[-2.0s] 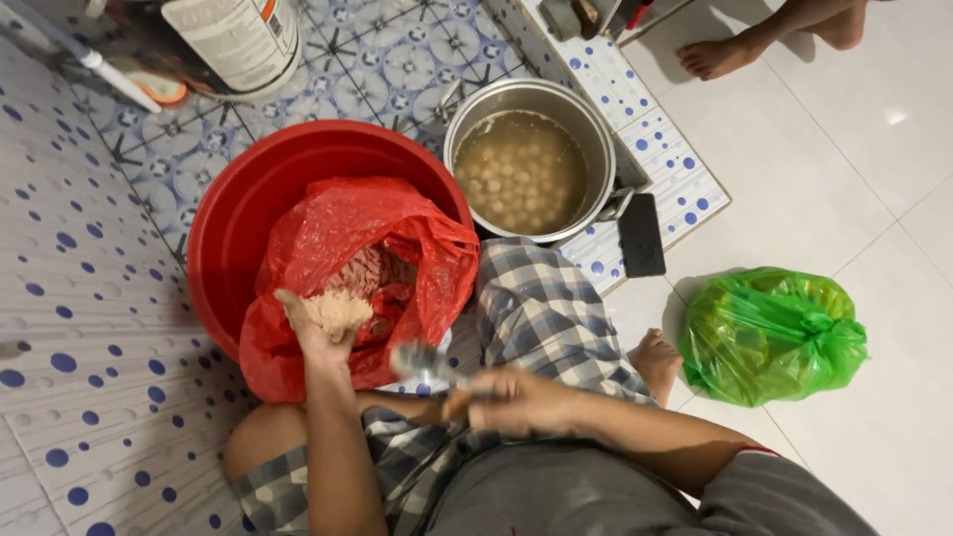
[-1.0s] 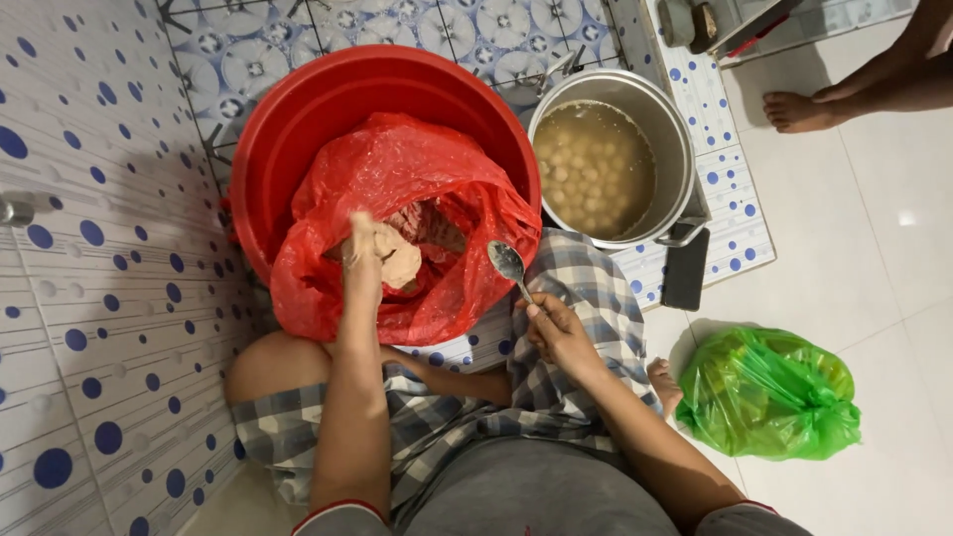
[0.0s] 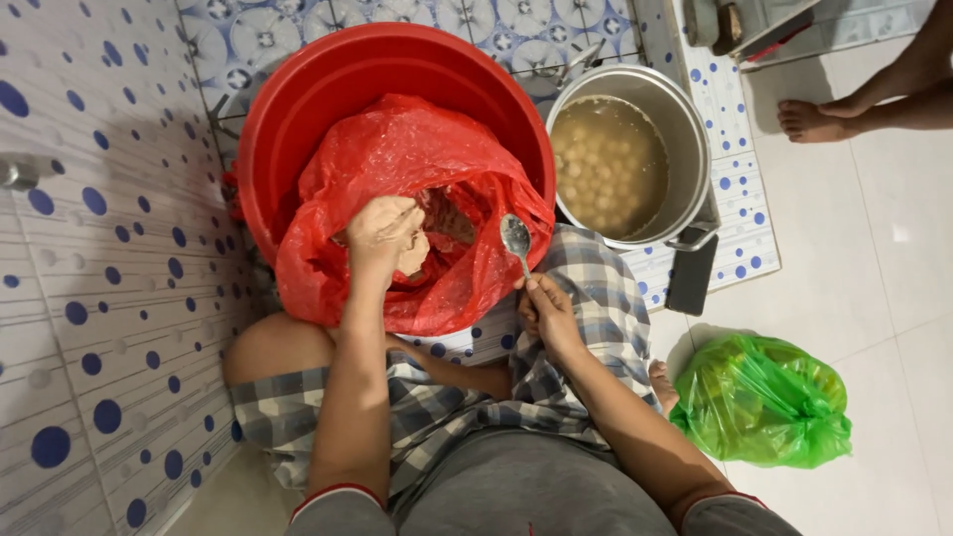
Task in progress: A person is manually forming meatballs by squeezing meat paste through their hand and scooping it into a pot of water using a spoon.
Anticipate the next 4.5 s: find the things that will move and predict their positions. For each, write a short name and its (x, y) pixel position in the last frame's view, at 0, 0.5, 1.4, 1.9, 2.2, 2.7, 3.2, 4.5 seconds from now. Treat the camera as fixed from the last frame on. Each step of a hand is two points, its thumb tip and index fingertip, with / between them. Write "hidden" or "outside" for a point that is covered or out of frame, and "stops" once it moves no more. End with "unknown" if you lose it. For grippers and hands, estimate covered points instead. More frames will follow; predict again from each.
metal spoon: (523, 259) (518, 259) (517, 259) (518, 259) (522, 253) (433, 200) (435, 226) (664, 183)
handful of meat paste: (399, 235) (387, 234) (386, 218) (386, 216) (393, 215) (397, 225) hidden hidden
meatball: hidden hidden hidden (381, 210) (384, 209) (390, 209) (406, 215) hidden
left hand: (423, 210)/(408, 201) (412, 215)/(406, 216) (412, 203)/(408, 209) (417, 204)/(405, 212) (424, 202)/(417, 203) (425, 210)/(415, 213) (413, 219)/(413, 214) (408, 239)/(397, 237)
right hand: (530, 279)/(516, 284) (526, 278)/(512, 285) (526, 280)/(511, 285) (526, 280)/(512, 285) (533, 277)/(518, 281) (467, 228)/(456, 216) (463, 243)/(448, 237) (667, 210)/(672, 207)

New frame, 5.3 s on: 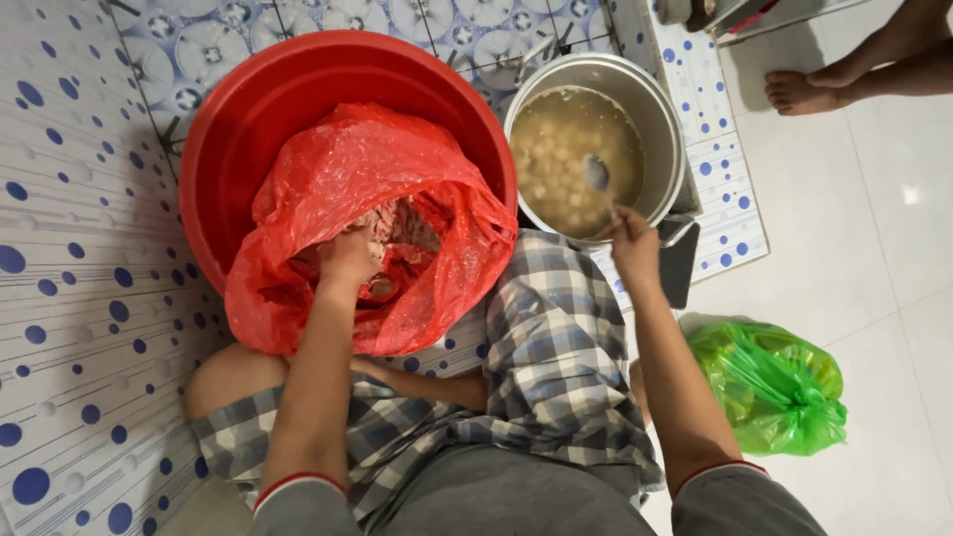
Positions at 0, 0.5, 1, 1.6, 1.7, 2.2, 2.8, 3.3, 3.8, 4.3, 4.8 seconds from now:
metal spoon: (606, 194) (543, 198) stops
left hand: (375, 259)/(370, 238) (336, 242)/(341, 235) (376, 228)/(358, 228) (398, 236)/(380, 224) (393, 240)/(372, 224) (373, 226)/(374, 226) (375, 237)/(372, 237) (379, 231)/(365, 227) (372, 223)/(368, 217) (357, 227)/(364, 245) (375, 223)/(365, 234)
right hand: (619, 219)/(615, 207) (558, 229)/(554, 215) stops

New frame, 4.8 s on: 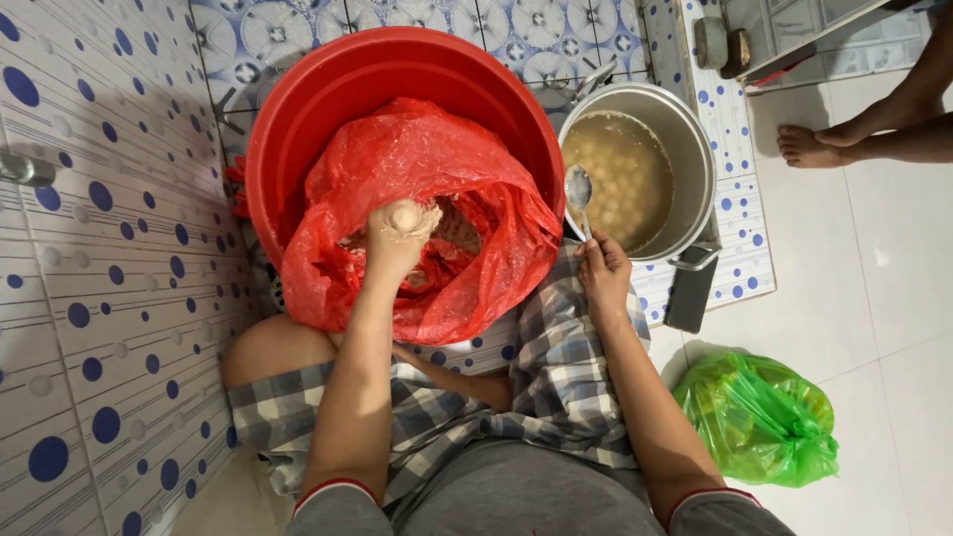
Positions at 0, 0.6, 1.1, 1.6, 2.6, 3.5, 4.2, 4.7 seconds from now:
metal spoon: (582, 210) (493, 216) (445, 219) (484, 247) (613, 208) (610, 217) (607, 219) (486, 214)
handful of meat paste: (407, 226) (415, 222) (413, 229) hidden hidden hidden (396, 246) (427, 262)
meatball: (404, 217) (407, 217) (409, 216) (459, 230) hidden hidden hidden hidden
left hand: (429, 215)/(418, 224) (449, 221)/(434, 202) (436, 214)/(428, 227) (435, 235)/(433, 232) (408, 239)/(400, 241) (408, 259)/(409, 244) (356, 207)/(393, 220) (441, 232)/(442, 229)
right hand: (594, 239)/(589, 227) (525, 252)/(513, 235) (481, 251)/(465, 236) (514, 263)/(503, 253) (618, 246)/(613, 236) (614, 247)/(612, 232) (612, 249)/(610, 232) (529, 243)/(515, 226)

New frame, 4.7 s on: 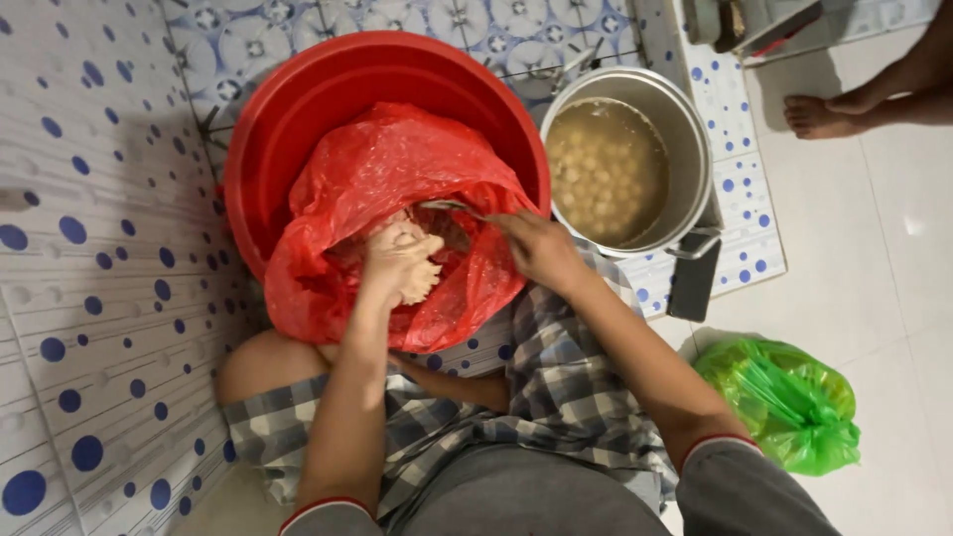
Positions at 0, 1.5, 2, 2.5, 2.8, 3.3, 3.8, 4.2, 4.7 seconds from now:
metal spoon: (462, 208) (514, 248) (509, 244) (501, 237) (502, 236) (446, 228) (423, 237) (474, 232) (626, 175)
handful of meat paste: (410, 261) (380, 240) (383, 248) (390, 246) (386, 241) (395, 244) (390, 250) (399, 243) (396, 245)
meatball: hidden hidden hidden (378, 232) (382, 231) (388, 228) (397, 230) (446, 217) hidden
left hand: (421, 229)/(422, 226) (405, 225)/(390, 210) (389, 221)/(397, 222) (410, 220)/(403, 232) (397, 218)/(404, 229) (421, 235)/(405, 228) (411, 235)/(413, 231) (422, 235)/(415, 236) (415, 232)/(407, 239)
right hand: (508, 234)/(492, 218) (548, 266)/(538, 256) (540, 265)/(533, 252) (528, 261)/(518, 252) (529, 258)/(519, 250) (477, 258)/(467, 243) (459, 260)/(447, 250) (507, 249)/(500, 251) (635, 202)/(630, 187)

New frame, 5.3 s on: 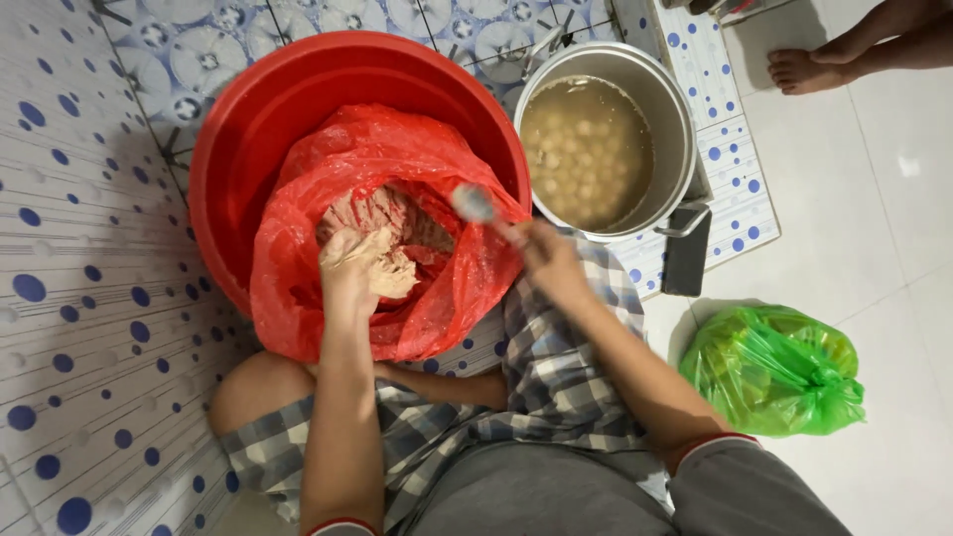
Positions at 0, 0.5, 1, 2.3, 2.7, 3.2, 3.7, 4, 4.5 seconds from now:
metal spoon: (494, 220) (431, 290) hidden (421, 223) (522, 219) (525, 209) stops
handful of meat paste: (375, 264) (374, 266) (354, 265) (361, 271) (354, 257) (362, 268) stops
left hand: (382, 238)/(360, 240) (395, 245)/(370, 229) (353, 246)/(355, 234) (365, 250)/(364, 239) (358, 233)/(358, 229) (377, 245)/(361, 242) (378, 248)/(370, 237) (387, 248)/(372, 251) (383, 238)/(374, 233)
right hand: (525, 244)/(516, 237) (460, 302)/(448, 296) (467, 359)/(456, 329) (514, 271)/(470, 235) (541, 248)/(531, 233) (545, 236)/(537, 222) stops

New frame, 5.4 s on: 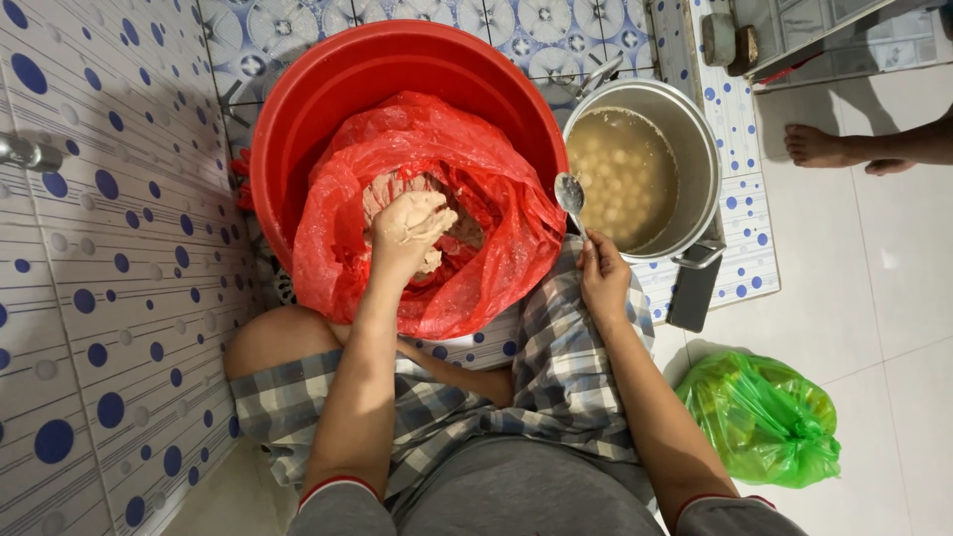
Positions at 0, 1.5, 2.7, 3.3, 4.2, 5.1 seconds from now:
metal spoon: (576, 216) (448, 217) (642, 153) (533, 213) (558, 283) (689, 203)
left hand: (446, 215)/(442, 202) (456, 219)/(442, 224) (447, 221)/(438, 222) (434, 207)/(416, 211) (424, 221)/(413, 207) (429, 229)/(425, 211)
right hand: (590, 244)/(584, 232) (482, 248)/(469, 233) (643, 177)/(641, 165) (558, 240)/(551, 229) (572, 311)/(567, 306) (675, 232)/(677, 228)

